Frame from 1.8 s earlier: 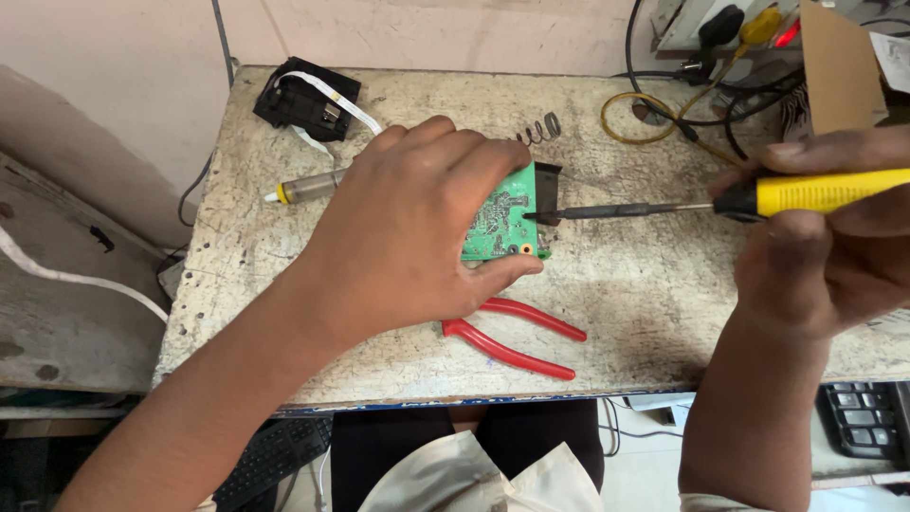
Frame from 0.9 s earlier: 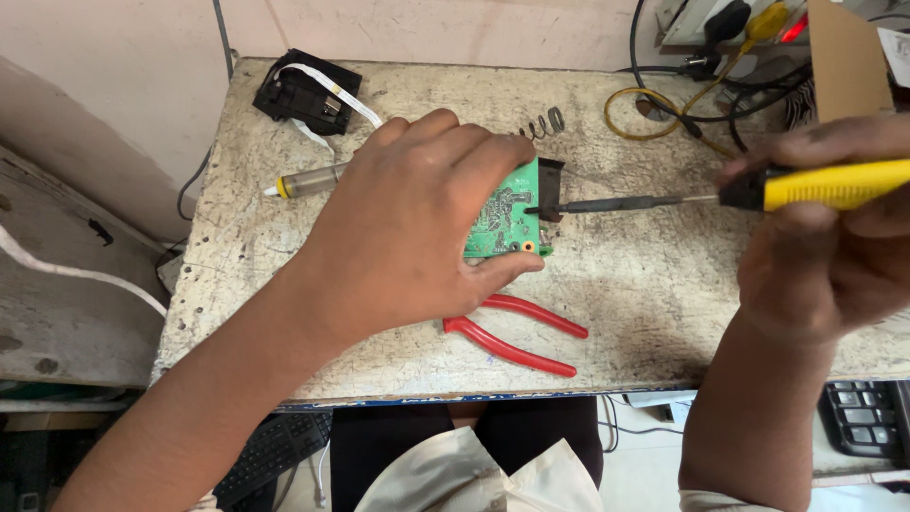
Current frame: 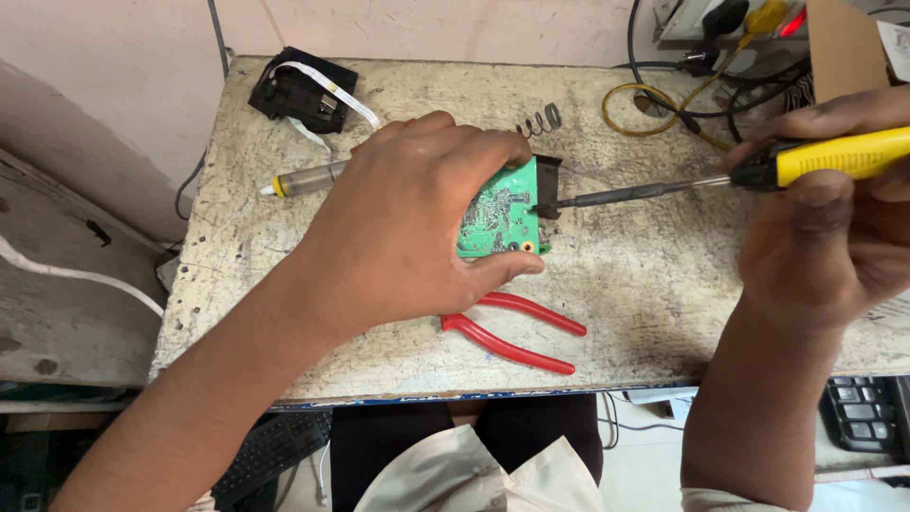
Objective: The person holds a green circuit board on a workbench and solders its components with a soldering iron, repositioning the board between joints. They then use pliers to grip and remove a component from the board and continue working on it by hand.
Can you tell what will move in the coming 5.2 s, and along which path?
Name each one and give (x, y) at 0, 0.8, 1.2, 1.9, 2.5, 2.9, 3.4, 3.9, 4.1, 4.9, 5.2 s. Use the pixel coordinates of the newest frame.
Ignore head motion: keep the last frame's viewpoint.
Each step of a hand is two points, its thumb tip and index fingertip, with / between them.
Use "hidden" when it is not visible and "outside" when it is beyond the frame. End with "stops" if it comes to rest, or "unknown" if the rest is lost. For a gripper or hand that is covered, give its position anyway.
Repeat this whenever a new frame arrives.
green circuit board: (493, 209) (498, 213) (495, 209) (492, 209) (491, 211) (489, 209) (477, 204) stops
yellow soldering iron: (772, 169) (763, 184) (761, 185) (758, 175) (772, 170) (817, 143) (683, 158) (631, 174) stops
left hand: (528, 274)/(519, 163) (527, 278)/(521, 156) (529, 277)/(522, 157) (526, 271)/(520, 164) (525, 272)/(519, 164) (522, 273)/(515, 158) (514, 266)/(500, 153) stops
right hand: (827, 182)/(859, 169) (814, 194)/(840, 190) (802, 192)/(819, 179) (800, 181)/(821, 163) (799, 179)/(805, 152) (828, 164)/(811, 143) (704, 146)/(755, 135) (633, 166)/(679, 146) (632, 166)/(678, 152) stops

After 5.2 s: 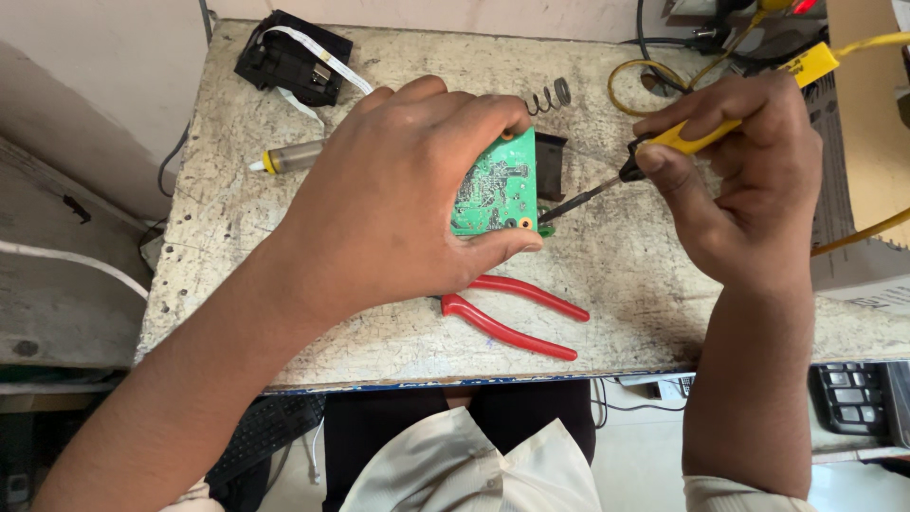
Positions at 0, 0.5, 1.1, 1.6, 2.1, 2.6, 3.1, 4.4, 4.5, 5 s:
yellow soldering iron: (647, 155) (655, 153) (797, 115) (777, 124) (776, 124) (788, 141) (795, 153) (790, 138) stops
right hand: (647, 148)/(699, 128) (665, 135)/(718, 116) (846, 116)/(831, 99) (835, 118)/(821, 96) (841, 122)/(820, 99) (845, 139)/(821, 113) (848, 160)/(820, 135) (840, 127)/(818, 123) (839, 126)/(818, 121) (832, 120)/(820, 119)

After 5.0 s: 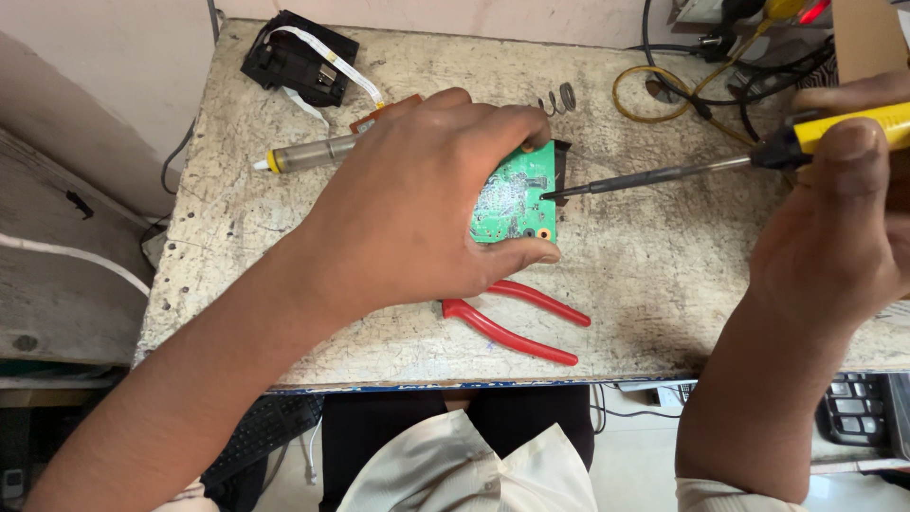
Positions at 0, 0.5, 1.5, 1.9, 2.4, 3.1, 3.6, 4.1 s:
green circuit board: (509, 193) (510, 194) (510, 197) (507, 199) (503, 189) (457, 138) (465, 173) (472, 209)
yellow soldering iron: (793, 144) (786, 136) (891, 114) (892, 153) (731, 133) outside (895, 109) (877, 110)
left hand: (541, 257)/(535, 141) (542, 257)/(535, 142) (546, 263)/(538, 145) (538, 265)/(534, 143) (550, 270)/(546, 119) (357, 54)/(537, 64) (355, 66)/(566, 100) (374, 117)/(577, 164)
right hand: (838, 130)/(826, 128) (836, 125)/(830, 117) (831, 170)/(821, 151) (750, 182)/(757, 165) (549, 259)/(606, 148) (872, 154)/(837, 148) (839, 165)/(816, 189) (832, 178)/(822, 210)

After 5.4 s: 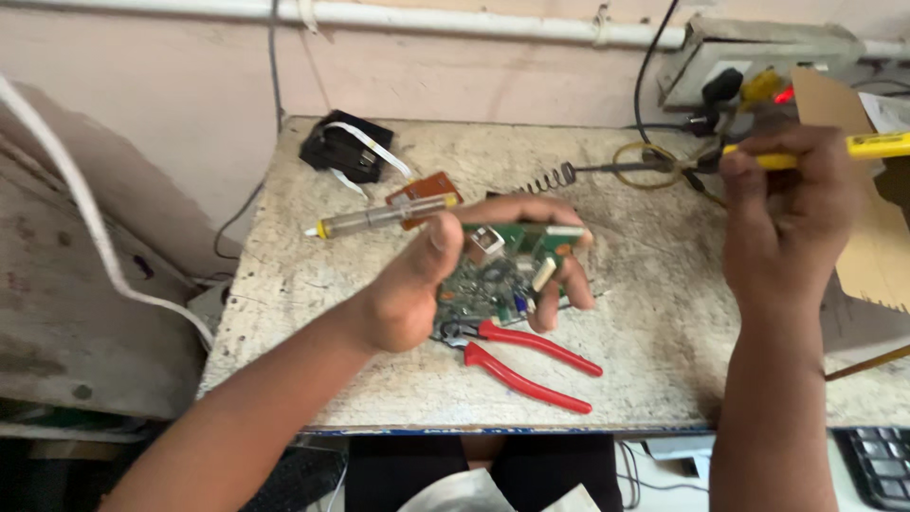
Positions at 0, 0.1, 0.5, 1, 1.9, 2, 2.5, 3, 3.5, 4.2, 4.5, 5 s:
green circuit board: (500, 272) (503, 283) (500, 307) (507, 299) (471, 261) (468, 261) (497, 260) (513, 275) (513, 276) (522, 280) stops
yellow soldering iron: (722, 159) (704, 164) (662, 158) (595, 171) (582, 172) stops
metal tweezers: (563, 306) hidden hidden hidden (547, 313) (591, 293) (590, 293) (589, 295) (592, 289) (610, 294) stops
left hand: (447, 219)/(575, 251) (456, 226)/(584, 259) (444, 245)/(582, 276) (447, 236)/(585, 277) (391, 196)/(550, 225) (386, 196)/(548, 221) (425, 227)/(562, 219) (440, 298)/(564, 229) (448, 289)/(567, 225) (455, 276)/(573, 228) (461, 277)/(577, 219) (464, 283)/(573, 219)
right hand: (735, 158)/(757, 153) (718, 159)/(739, 154) (681, 166)/(675, 153) (676, 189)/(646, 150) (559, 307)/(548, 233) (586, 296)/(582, 281) (670, 270)/(694, 237) (577, 310)/(582, 290) (568, 298)/(581, 279) stops

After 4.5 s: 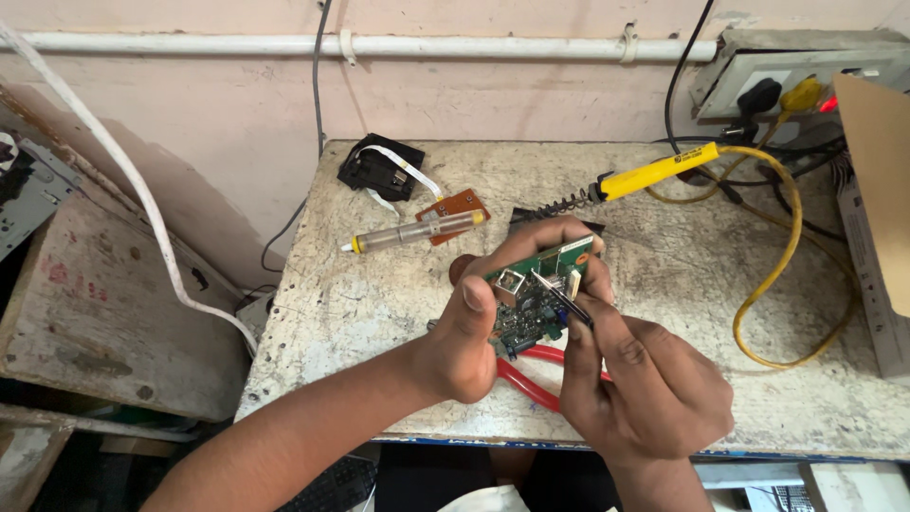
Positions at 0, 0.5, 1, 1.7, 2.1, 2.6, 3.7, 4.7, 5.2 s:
left hand: (469, 292)/(589, 237) (472, 298)/(584, 237) (466, 299)/(585, 250) (480, 317)/(585, 247) (470, 299)/(587, 246) (470, 301)/(587, 253) (524, 341)/(566, 222) (563, 353)/(568, 236) (572, 352)/(583, 239)
right hand: (582, 308)/(591, 289) (581, 308)/(592, 295) (582, 316)/(592, 301) (587, 315)/(595, 298) (586, 316)/(597, 295) (586, 316)/(593, 298) (572, 315)/(571, 289) stops

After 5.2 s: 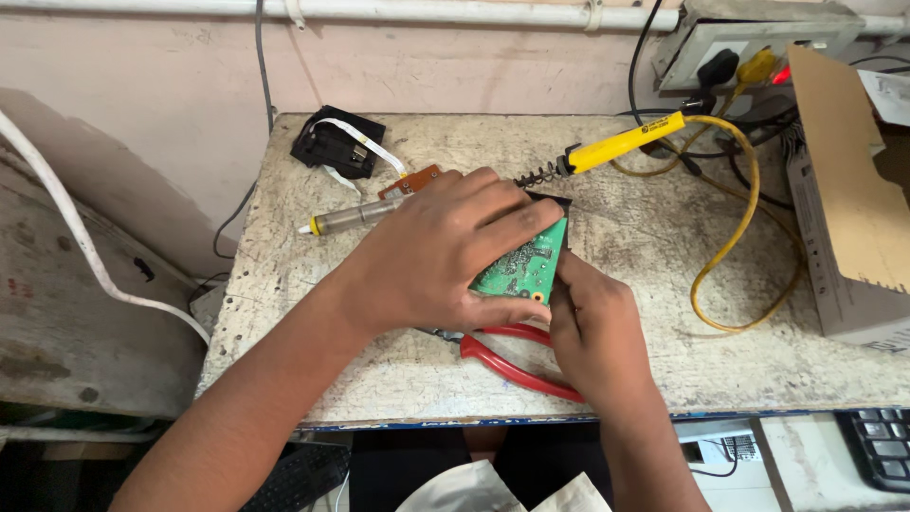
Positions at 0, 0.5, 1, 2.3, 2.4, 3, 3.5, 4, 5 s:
yellow soldering iron: (572, 162) (572, 162) (572, 162) (700, 133) (799, 138) (776, 186) (745, 199) stops
left hand: (546, 329)/(555, 211) (553, 329)/(566, 212) (545, 331)/(557, 213) (521, 321)/(531, 205) (529, 329)/(536, 212) (534, 320)/(536, 209) stops
right hand: (554, 288)/(543, 270) (567, 283)/(551, 270) (556, 313)/(528, 291) (821, 120)/(781, 110) outside/(865, 120) outside/(867, 168) outside/(850, 177) (901, 188)/(841, 182) (897, 193)/(833, 192)

